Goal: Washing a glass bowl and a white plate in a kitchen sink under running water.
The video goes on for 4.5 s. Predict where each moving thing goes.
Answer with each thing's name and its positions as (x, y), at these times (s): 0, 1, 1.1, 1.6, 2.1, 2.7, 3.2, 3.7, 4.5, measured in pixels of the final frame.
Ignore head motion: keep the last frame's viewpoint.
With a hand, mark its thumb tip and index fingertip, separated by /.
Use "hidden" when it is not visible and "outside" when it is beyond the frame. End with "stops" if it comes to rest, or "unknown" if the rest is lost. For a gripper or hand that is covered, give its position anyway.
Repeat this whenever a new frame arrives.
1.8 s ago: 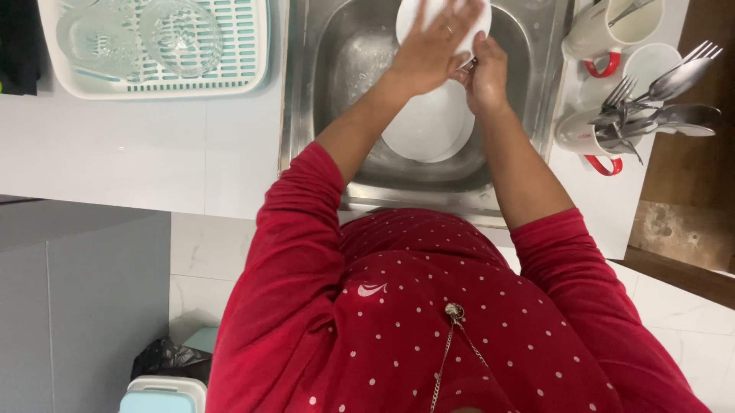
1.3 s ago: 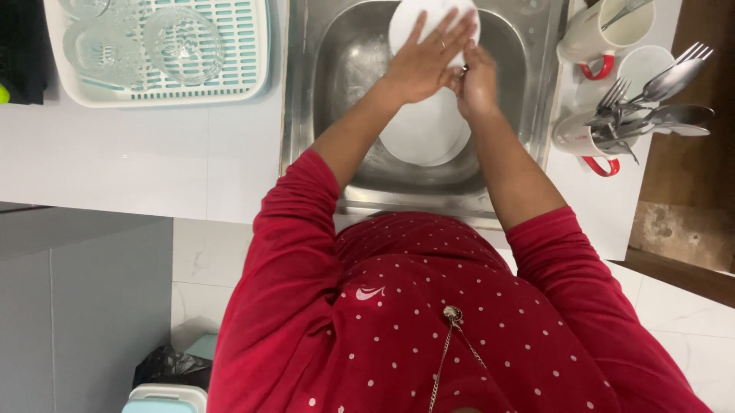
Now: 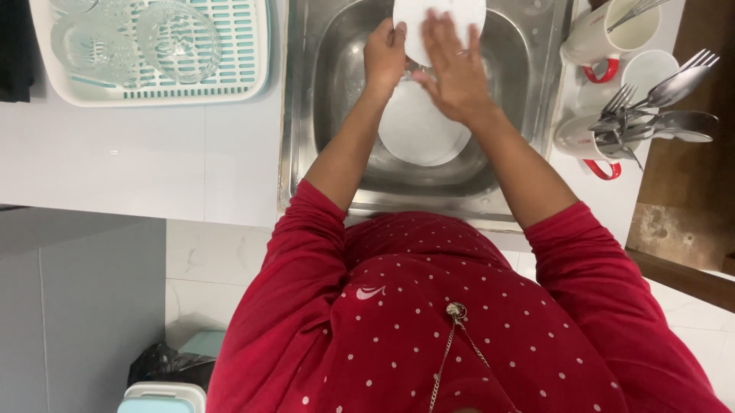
small white plate: (439, 23) (427, 43) (446, 49) (445, 39) (448, 28) (441, 37) (440, 35) (472, 19) (463, 36)
left hand: (402, 26)/(404, 43) (390, 49)/(400, 56) (405, 50)/(411, 57) (405, 42)/(414, 50) (406, 36)/(411, 53) (402, 33)/(409, 50) (464, 31)/outside unknown
right hand: (414, 68)/(427, 19) (426, 68)/(445, 21) (421, 63)/(436, 16) (415, 68)/(435, 17) (410, 62)/(418, 16) (444, 69)/(418, 41) (462, 35)/(464, 21) (501, 19)/(493, 8) (496, 28)/(487, 18)

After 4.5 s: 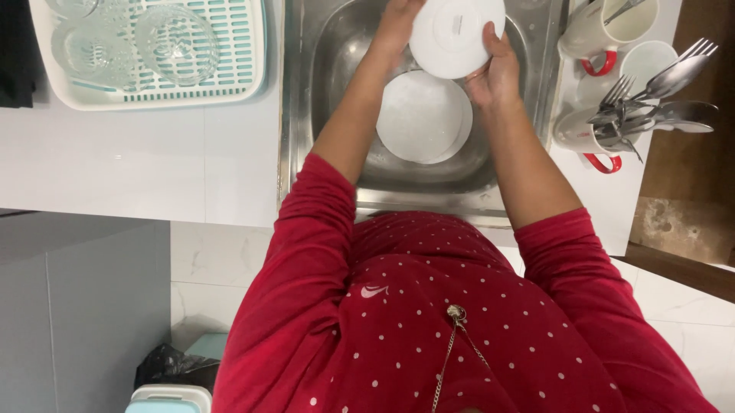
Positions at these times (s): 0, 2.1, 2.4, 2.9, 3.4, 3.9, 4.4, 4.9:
small white plate: (457, 31) (443, 24) (440, 33) (445, 25) (437, 25) (435, 23) (442, 34) (450, 38)
left hand: (437, 7)/outside (412, 36)/(412, 32) (406, 39)/(405, 30) (410, 14)/outside (404, 22)/(396, 3) (398, 18)/outside (402, 22)/(403, 7) (410, 26)/(413, 10)

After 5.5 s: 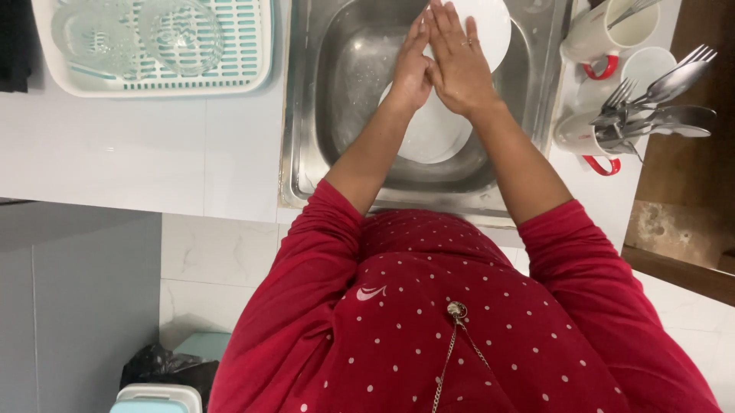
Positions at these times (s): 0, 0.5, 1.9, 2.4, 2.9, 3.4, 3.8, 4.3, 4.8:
small white plate: (465, 32) (452, 29) (438, 21) (428, 41) (459, 35) (449, 11) (461, 26) (448, 17) (453, 15)
left hand: (427, 23)/(429, 8) (430, 38)/(415, 20) (405, 26)/(405, 22) (395, 45)/(396, 36) (420, 38)/(423, 33) (410, 22)/(414, 17) (422, 32)/(426, 27) (412, 24)/(416, 21) (418, 17)/(423, 17)
right hand: (427, 55)/(428, 13) (484, 32)/(505, 1) (421, 60)/(428, 14) (426, 61)/(440, 18) (443, 37)/outside (417, 45)/outside (437, 33)/outside (420, 50)/(418, 5) (417, 61)/(420, 8)

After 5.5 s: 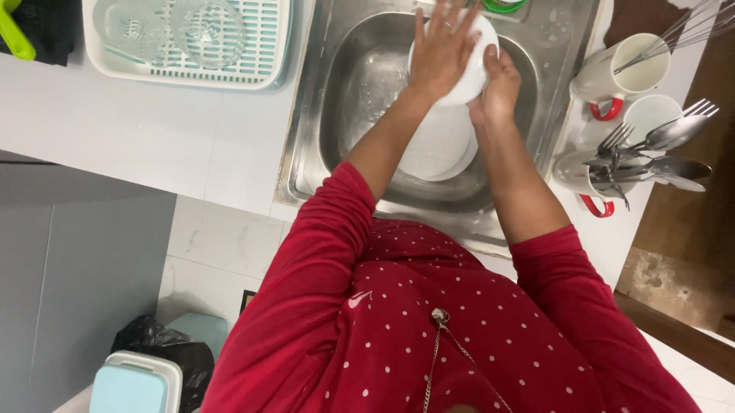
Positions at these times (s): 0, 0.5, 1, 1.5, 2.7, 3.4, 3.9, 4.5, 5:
small white plate: (455, 59) (490, 42) (469, 47) (463, 51) (460, 49) (476, 47) (473, 38) (454, 35) (464, 42)
left hand: (480, 41)/(486, 1) (497, 31)/(494, 1) (442, 16)/(447, 15) (440, 40)/(440, 25) (423, 55)/(419, 42) (444, 21)/(452, 4) (433, 20)/(436, 4) (418, 23)/(420, 4) (429, 27)/(435, 14)
right hand: (491, 46)/(484, 41) (527, 48)/(518, 38) (514, 25)/(507, 21) (469, 13)/outside (494, 27)/(483, 23) (451, 60)/(473, 11) (449, 68)/(463, 25) (451, 60)/(462, 17) (490, 31)/(504, 2)

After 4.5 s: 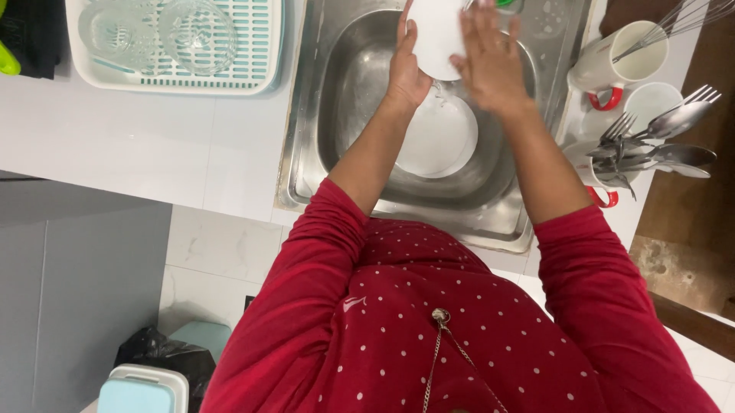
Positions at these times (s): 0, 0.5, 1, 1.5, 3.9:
small white plate: (449, 31) (459, 37) (467, 37) (450, 31) hidden
left hand: (412, 20)/(413, 1) (423, 24)/(429, 10) (447, 18)/(447, 30) (424, 40)/(422, 34) (211, 60)/(203, 58)
right hand: (448, 56)/(457, 12) (485, 25)/outside (492, 27)/(491, 25) (484, 5)/(485, 13) (468, 124)/(459, 126)

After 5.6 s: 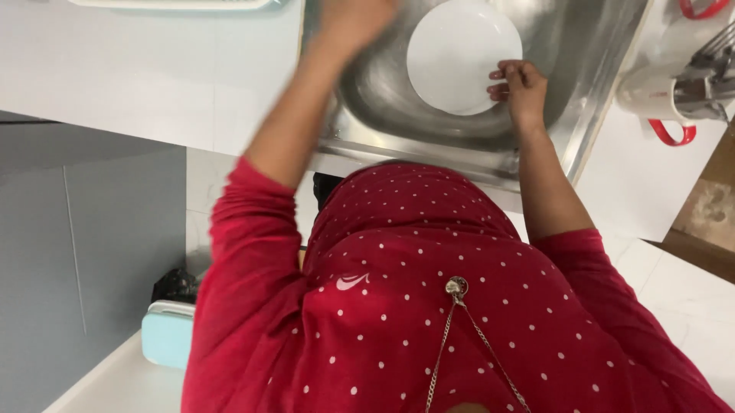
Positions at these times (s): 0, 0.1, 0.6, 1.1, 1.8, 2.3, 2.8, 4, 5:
large white plate: (464, 56) (464, 56) (474, 64) (478, 57) outside outside outside outside outside
right hand: (511, 66)/(500, 67) (514, 70)/(503, 70) (506, 85)/(510, 76) (490, 87)/(499, 72) (510, 3)/outside outside unknown

